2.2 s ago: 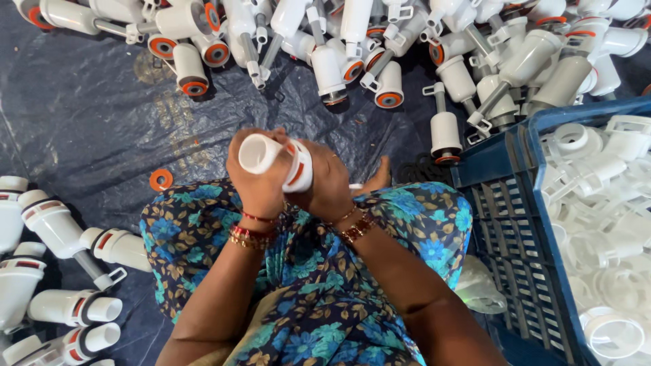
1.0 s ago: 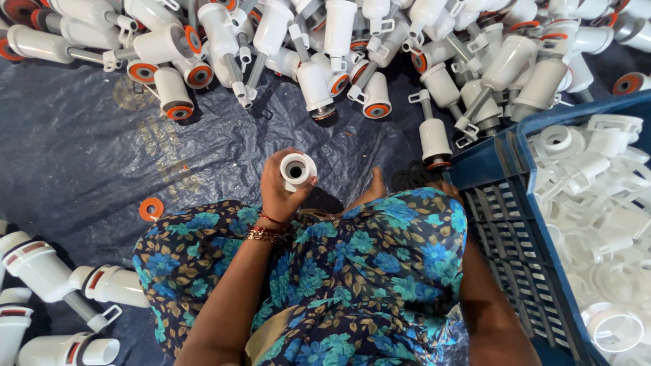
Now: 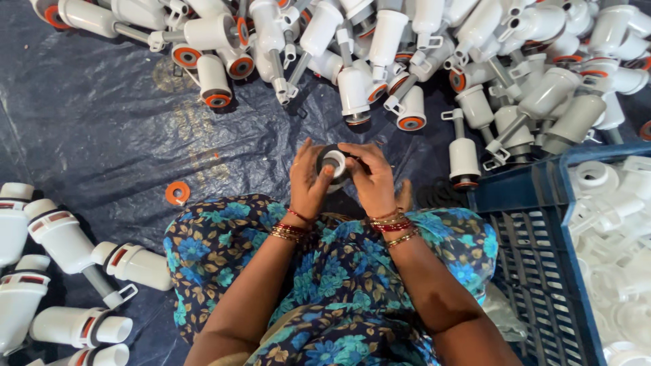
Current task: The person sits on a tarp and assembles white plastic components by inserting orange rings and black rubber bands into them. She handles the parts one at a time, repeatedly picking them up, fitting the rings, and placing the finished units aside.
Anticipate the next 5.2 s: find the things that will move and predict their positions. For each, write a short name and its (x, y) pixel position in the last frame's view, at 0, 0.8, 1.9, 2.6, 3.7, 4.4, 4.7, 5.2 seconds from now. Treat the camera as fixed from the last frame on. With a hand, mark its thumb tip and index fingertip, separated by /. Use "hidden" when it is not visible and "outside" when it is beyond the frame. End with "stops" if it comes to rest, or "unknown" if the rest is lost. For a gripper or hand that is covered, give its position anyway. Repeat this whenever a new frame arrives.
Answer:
white valve assembly with slotted cap: (334, 168) (343, 168) hidden (91, 286) stops
white valve body with orange seal: (464, 161) (464, 161) (464, 161) (444, 123) (330, 164) (334, 157) (328, 153) (335, 152)
white slotted threaded cap: hidden hidden hidden hidden hidden (328, 174) (331, 182) (336, 189)
right hand: (346, 161)/(341, 146) (341, 177)/(339, 146) (461, 109)/(480, 106) (444, 118)/(449, 115) (586, 197)/(650, 182) (325, 195)/(339, 162) (346, 189)/(355, 162) (347, 184)/(349, 170)

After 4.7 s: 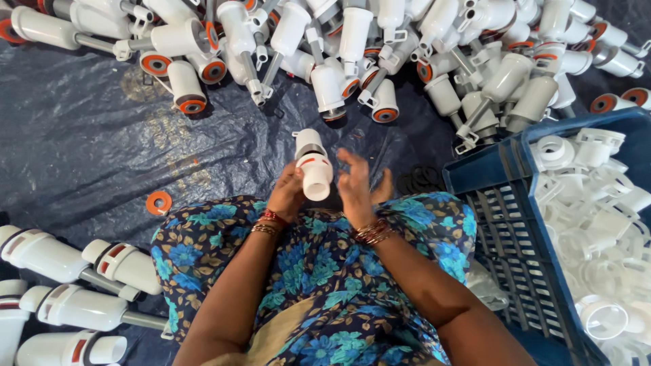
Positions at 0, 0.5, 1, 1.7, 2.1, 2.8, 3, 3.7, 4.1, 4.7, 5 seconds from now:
white valve body with orange seal: (309, 148) (316, 147) (314, 149) (315, 147) (318, 149) (316, 154) (314, 154) (312, 163) (312, 165) (313, 142) (309, 144)
white slotted threaded cap: (315, 177) (320, 184) (318, 194) (319, 185) (320, 194) (318, 201) (316, 200) (317, 213) (321, 211) (319, 177) (316, 179)
left hand: (298, 169)/(310, 162) (310, 176)/(309, 165) (312, 183)/(311, 169) (311, 178)/(305, 167) (314, 186)/(310, 171) (314, 189)/(312, 177) (315, 188)/(312, 176) (319, 202)/(314, 193) (319, 194)/(310, 193) (309, 174)/(311, 161) (304, 173)/(306, 160)
right hand: (330, 181)/(336, 155) (331, 177)/(331, 164) (321, 185)/(326, 170) (328, 177)/(329, 167) (320, 185)/(326, 170) (321, 192)/(322, 178) (320, 190)/(322, 177) (320, 201)/(322, 190) (321, 195)/(320, 192) (331, 170)/(330, 160) (329, 174)/(328, 161)

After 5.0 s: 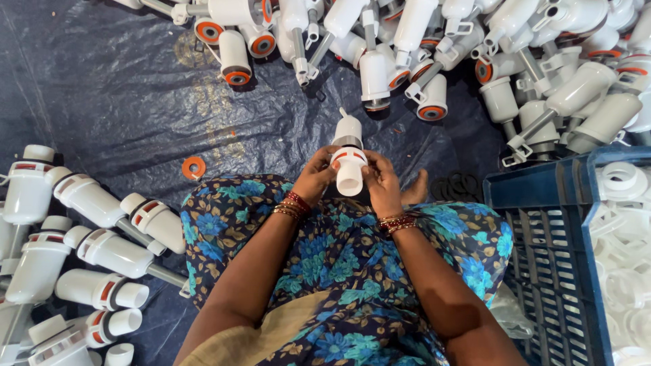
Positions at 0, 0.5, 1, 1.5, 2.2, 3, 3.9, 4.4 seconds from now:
white valve body with orange seal: (348, 134) (349, 138) (355, 141) (359, 139) (345, 140) (358, 168) (337, 201) (353, 210)
white slotted threaded cap: (349, 171) (352, 183) (352, 186) (354, 185) (347, 187) (292, 172) (280, 182) (298, 190)
left hand: (338, 163)/(342, 150) (347, 177)/(346, 163) (345, 175)/(347, 163) (348, 180)/(347, 161) (343, 173)/(341, 162) (249, 163)/(299, 136) (299, 178)/(302, 151) (325, 199)/(321, 163)
right hand: (363, 168)/(364, 154) (360, 173)/(362, 158) (359, 176)/(363, 162) (360, 177)/(365, 161) (350, 174)/(355, 163) (362, 190)/(371, 138) (332, 226)/(341, 170) (342, 235)/(356, 178)

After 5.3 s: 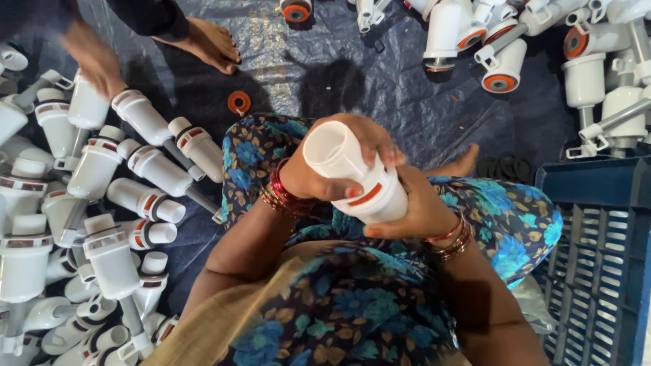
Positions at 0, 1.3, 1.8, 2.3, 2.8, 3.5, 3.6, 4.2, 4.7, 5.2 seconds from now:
white valve body with orange seal: (382, 201) (405, 144) (412, 143) (405, 179) (375, 118) (384, 119) (384, 117) (382, 121) (395, 125) (391, 107)
white slotted threaded cap: (346, 163) (374, 118) (377, 120) (364, 167) (372, 114) (382, 116) (382, 115) (385, 117) (398, 123) (399, 101)
black rubber ring: hidden hidden hidden hidden hidden hidden hidden (469, 97) (398, 112) (391, 104)
left hand: (366, 178)/(371, 145) (397, 120)/(380, 94) (408, 135)/(390, 98) (396, 181)/(385, 144) (398, 125)/(376, 96) (399, 129)/(385, 99) (400, 127)/(386, 97) (401, 140)/(390, 103) (394, 128)/(393, 97) (381, 110)/(385, 86)
right hand: (363, 217)/(370, 152) (367, 172)/(397, 123) (372, 164)/(405, 118) (369, 189)/(394, 143) (475, 125)/(491, 111) (476, 151)/(523, 136) (480, 141)/(524, 132) (476, 98)/(485, 87) (414, 113)/(407, 102) (396, 121)/(406, 87)

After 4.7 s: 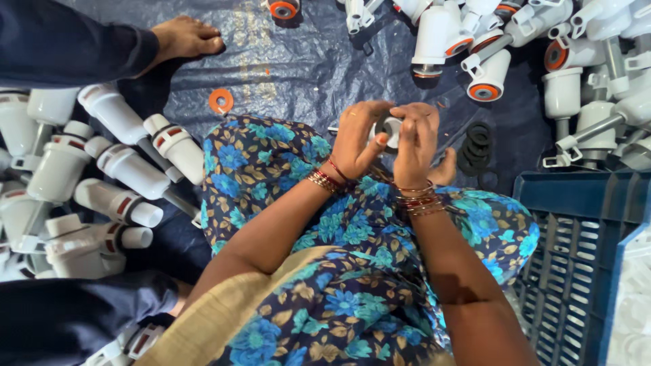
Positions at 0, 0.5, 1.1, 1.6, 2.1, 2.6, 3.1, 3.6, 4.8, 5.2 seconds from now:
white valve body with orange seal: (384, 135) (382, 115) (359, 116) (208, 123) (101, 175) (41, 203) stops
white slotted threaded cap: (388, 132) (390, 109) (360, 112) (225, 121) (138, 165) (94, 187) stops
black rubber ring: (388, 122) (382, 112) (355, 117) (211, 116) (129, 164) (89, 187) stops
white valve body with orange seal: (489, 75) (489, 75) (489, 75) (492, 74) (492, 77) (493, 74) (508, 69) (397, 118) (375, 125) (377, 129)
left hand: (383, 136)/(382, 104) (370, 118)/(375, 92) (376, 127)/(358, 89) (261, 123)/(199, 87) (117, 154)/(91, 131) (371, 159)/(374, 148) (362, 150)/(366, 143) (350, 124)/(363, 119) (362, 129)/(363, 122) (369, 139)/(374, 127)
right hand: (403, 122)/(396, 110) (385, 128)/(394, 93) (412, 100)/(430, 74) (458, 89)/(471, 85) (470, 92)/(486, 84) (460, 95)/(490, 76) (537, 69)/(497, 64) (373, 142)/(398, 115) (640, 205)/outside (616, 241)/outside

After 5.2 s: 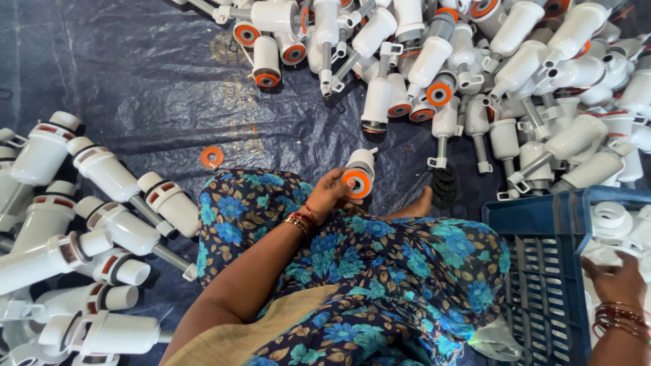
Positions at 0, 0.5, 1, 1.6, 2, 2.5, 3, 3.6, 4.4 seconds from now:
white valve body with orange seal: (358, 174) (357, 170) (361, 162) (362, 157) (361, 157) (361, 160) (359, 164) (372, 166) (370, 173)
white slotted threaded cap: hidden hidden (372, 183) (363, 195) (358, 194) (358, 202) (355, 210) (353, 207) (338, 197)
left hand: (352, 182)/(355, 172) (346, 179)/(352, 169) (349, 186)/(354, 172) (353, 185)/(359, 173) (347, 182)/(349, 173) (352, 190)/(353, 180) (352, 198)/(353, 186) (356, 219)/(353, 186) (336, 184)/(338, 177)
right hand: (576, 256)/(620, 253) (628, 261)/(639, 258) (385, 182)/(382, 170) (379, 186)/(374, 176) (371, 188)/(373, 177) (367, 191)/(371, 181) (360, 199)/(366, 190) (366, 193)/(373, 186) (452, 347)/(462, 337)

